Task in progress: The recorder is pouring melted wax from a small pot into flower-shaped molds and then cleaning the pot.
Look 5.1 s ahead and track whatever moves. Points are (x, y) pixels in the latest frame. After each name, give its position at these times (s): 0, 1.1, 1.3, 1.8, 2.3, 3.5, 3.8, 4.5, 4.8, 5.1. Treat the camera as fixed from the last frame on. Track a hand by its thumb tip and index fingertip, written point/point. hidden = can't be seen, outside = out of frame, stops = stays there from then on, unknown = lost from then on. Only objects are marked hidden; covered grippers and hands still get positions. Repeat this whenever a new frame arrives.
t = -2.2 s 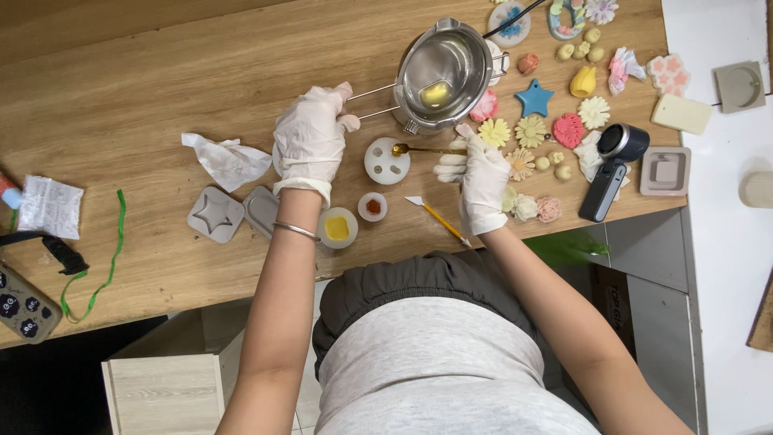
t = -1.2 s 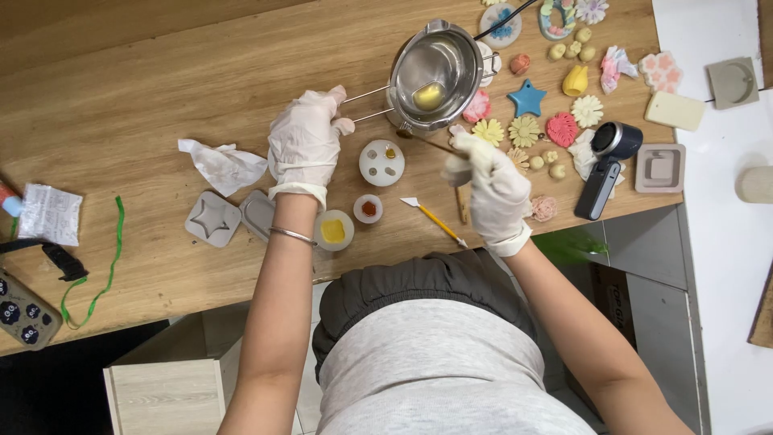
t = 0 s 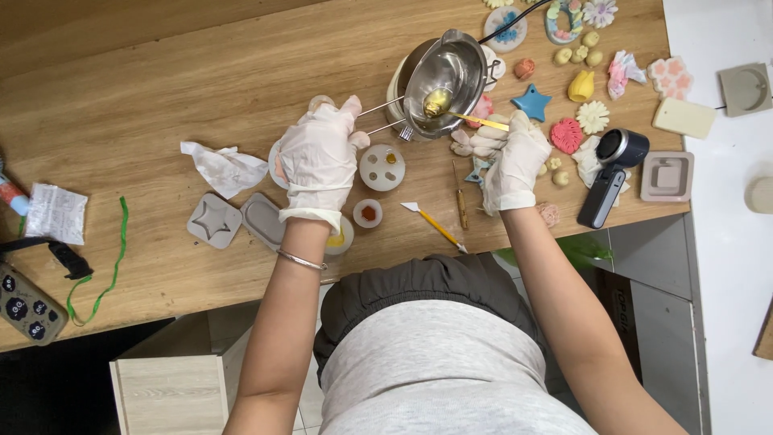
long gold spoon: (471, 118) (426, 169) (424, 166) (434, 165) (434, 161) (487, 101) (474, 115) (466, 99) stops
left hand: (360, 134)/(356, 102) (354, 132)/(353, 103) (355, 131)/(352, 100) (357, 132)/(353, 101) (353, 132)/(352, 102) (363, 133)/(358, 101) (366, 137)/(359, 102) (368, 145)/(354, 121) (366, 151)/(351, 134) (368, 152)/(352, 139)
right hand: (523, 110)/(500, 118) (476, 154)/(455, 162) (475, 155)/(460, 143) (479, 152)/(461, 143) (468, 145)/(454, 156) (537, 96)/(516, 101) (525, 105)/(505, 111) (466, 164)/(458, 159) (411, 139)/(406, 142) (407, 132)/(405, 138)

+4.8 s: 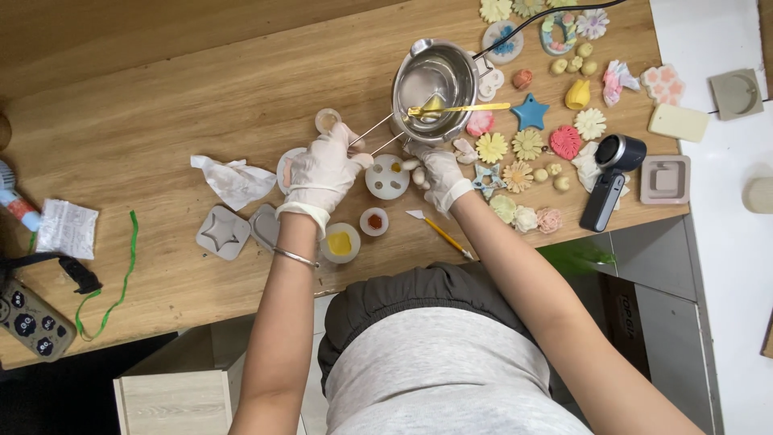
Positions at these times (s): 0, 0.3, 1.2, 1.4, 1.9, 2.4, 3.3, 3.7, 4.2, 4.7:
small steel melting pot with wire handle: (434, 91) (434, 92) (438, 94) (438, 92) (445, 98) (436, 99) (409, 117) (382, 132) (352, 126) (325, 125)
long gold spoon: (459, 109) (459, 109) (459, 109) (459, 109) (468, 104) (488, 101) (442, 126) (418, 151) (429, 163) (432, 169)
left hand: (369, 159)/(354, 143) (370, 159)/(355, 148) (390, 176)/(388, 172) (399, 183)/(393, 177) (418, 183)/(424, 169) (425, 167)/(424, 183) (402, 193)/(393, 212) (369, 201)/(357, 218) (340, 195)/(333, 209) (315, 193)/(308, 211)
right hand: (411, 148)/(406, 151) (407, 142)/(405, 148) (484, 146)/(478, 142) (510, 117)/(509, 105) (490, 81)/(479, 87) (537, 85)/(512, 90) (488, 118)/(465, 118) (456, 137)/(436, 141) (467, 161)/(447, 161) (465, 164)/(449, 165)

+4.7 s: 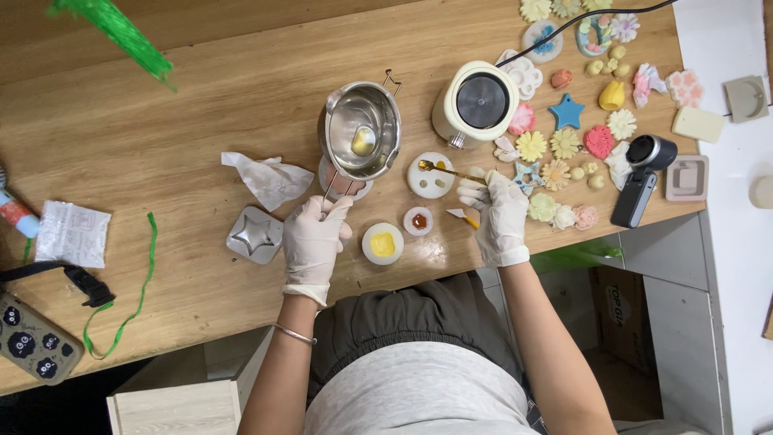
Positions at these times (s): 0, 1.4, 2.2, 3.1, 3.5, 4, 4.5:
small steel melting pot with wire handle: (361, 130) (406, 145) (361, 139) (389, 136) (398, 140) (392, 140) (367, 137)
long gold spoon: (454, 173) (430, 163) (444, 171) (429, 146) (421, 156) (426, 164) (443, 172)
left hand: (350, 201)/(341, 219) (386, 214)/(369, 225) (355, 209)/(343, 223) (373, 209)/(357, 218) (379, 208)/(360, 218) (375, 208)/(359, 219) (356, 208)/(342, 219)
right hand: (495, 171)/(476, 171) (479, 159)/(456, 159) (481, 166)/(463, 168) (469, 154)/(452, 145) (469, 156)/(447, 154) (474, 164)/(450, 162) (477, 172)/(460, 172)

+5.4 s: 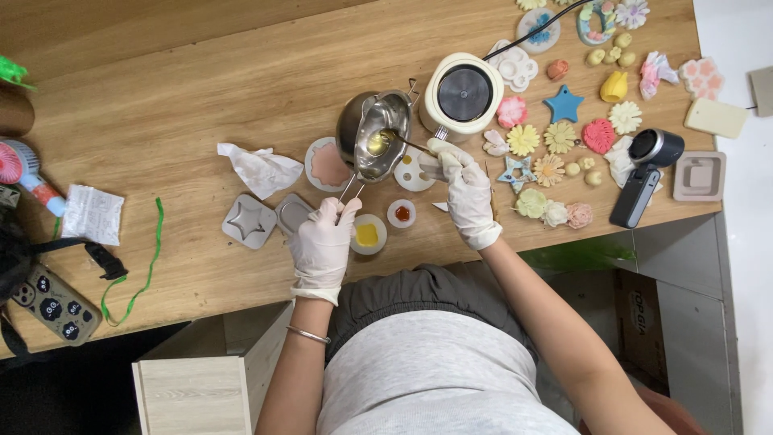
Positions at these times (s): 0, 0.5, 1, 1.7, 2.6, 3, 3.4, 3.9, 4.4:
small steel melting pot with wire handle: (374, 135) (381, 137) (357, 136) (369, 137) (382, 140) (349, 133) (353, 133) (368, 134) (375, 138)
long gold spoon: (414, 146) (412, 158) (437, 163) (419, 151) (418, 161) (434, 162) (424, 166) (413, 143) (404, 157)
left hand: (358, 205)/(343, 216) (361, 204)/(346, 213) (345, 203)/(332, 217) (355, 204)/(341, 217) (362, 205)/(348, 217) (338, 199)/(325, 213) (340, 201)/(328, 214) (351, 204)/(338, 216) (355, 205)/(338, 215)
right hand: (445, 156)/(433, 144) (450, 156)/(433, 153) (476, 164)/(457, 163) (449, 172)/(442, 157) (462, 161)/(440, 161) (472, 160)/(453, 159) (440, 180)/(435, 166) (447, 153)/(434, 140) (446, 156)/(431, 153)

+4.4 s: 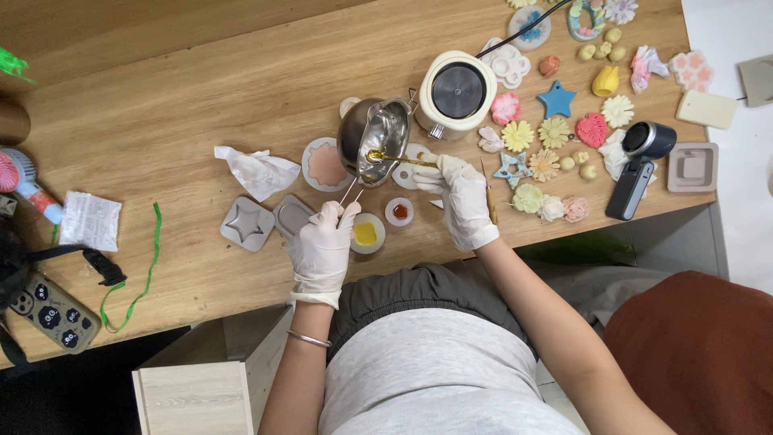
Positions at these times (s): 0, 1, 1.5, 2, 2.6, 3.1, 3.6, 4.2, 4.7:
small steel melting pot with wire handle: (376, 141) (351, 135) (375, 134) (384, 142) (360, 128) (352, 130) (367, 133) (374, 143) (329, 133)
long gold spoon: (405, 160) (422, 166) (414, 143) (411, 163) (431, 162) (418, 166) (406, 142) (402, 164) (429, 161)
left hand: (357, 208)/(340, 219) (340, 205)/(327, 219) (356, 203)/(340, 215) (361, 204)/(343, 213) (346, 194)/(331, 208) (339, 200)/(325, 213) (351, 204)/(335, 215) (352, 206)/(336, 216) (320, 199)/(308, 215)
right hand: (446, 158)/(431, 156) (447, 190)/(430, 168) (451, 153)/(439, 141) (450, 162)/(433, 162) (470, 163)/(453, 161) (444, 195)/(427, 175) (440, 153)/(428, 141) (440, 161)/(422, 162) (466, 161)/(449, 160)

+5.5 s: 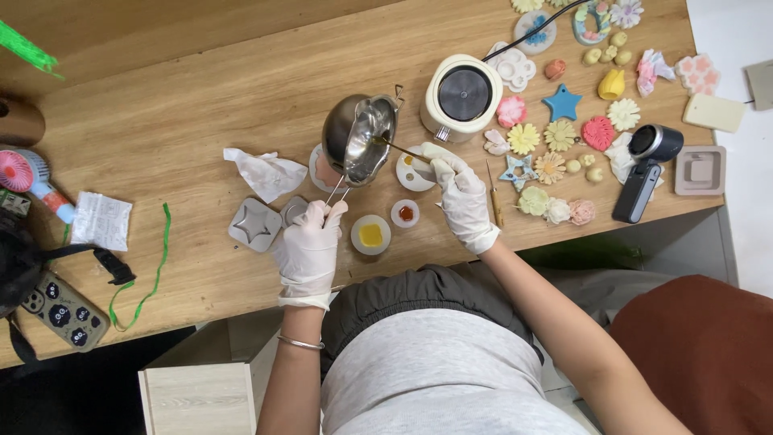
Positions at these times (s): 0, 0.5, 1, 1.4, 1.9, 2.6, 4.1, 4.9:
small steel melting pot with wire handle: (361, 139) (373, 147) (360, 149) (334, 155) (336, 162) (356, 185) (206, 285) (239, 202)
long gold spoon: (406, 151) (404, 163) (418, 167) (428, 167) (444, 180) (464, 171) stops
crumpled stained white tissue: (266, 173) (266, 173) (266, 173) (266, 173) (266, 173) (266, 173) (227, 152) (271, 224)
left hand: (345, 209)/(332, 217) (351, 210)/(333, 220) (344, 212)/(329, 224) (325, 219)/(318, 232) (328, 229)/(324, 238) (347, 255)/(344, 259) (249, 343)/(258, 349) (248, 283)/(236, 290)
right hand: (437, 164)/(426, 150) (440, 166)/(426, 165) (456, 169)/(438, 169) (451, 179)/(446, 165) (466, 213)/(456, 185) (518, 223)/(524, 207) (239, 155)/(232, 128) (270, 222)/(281, 231)

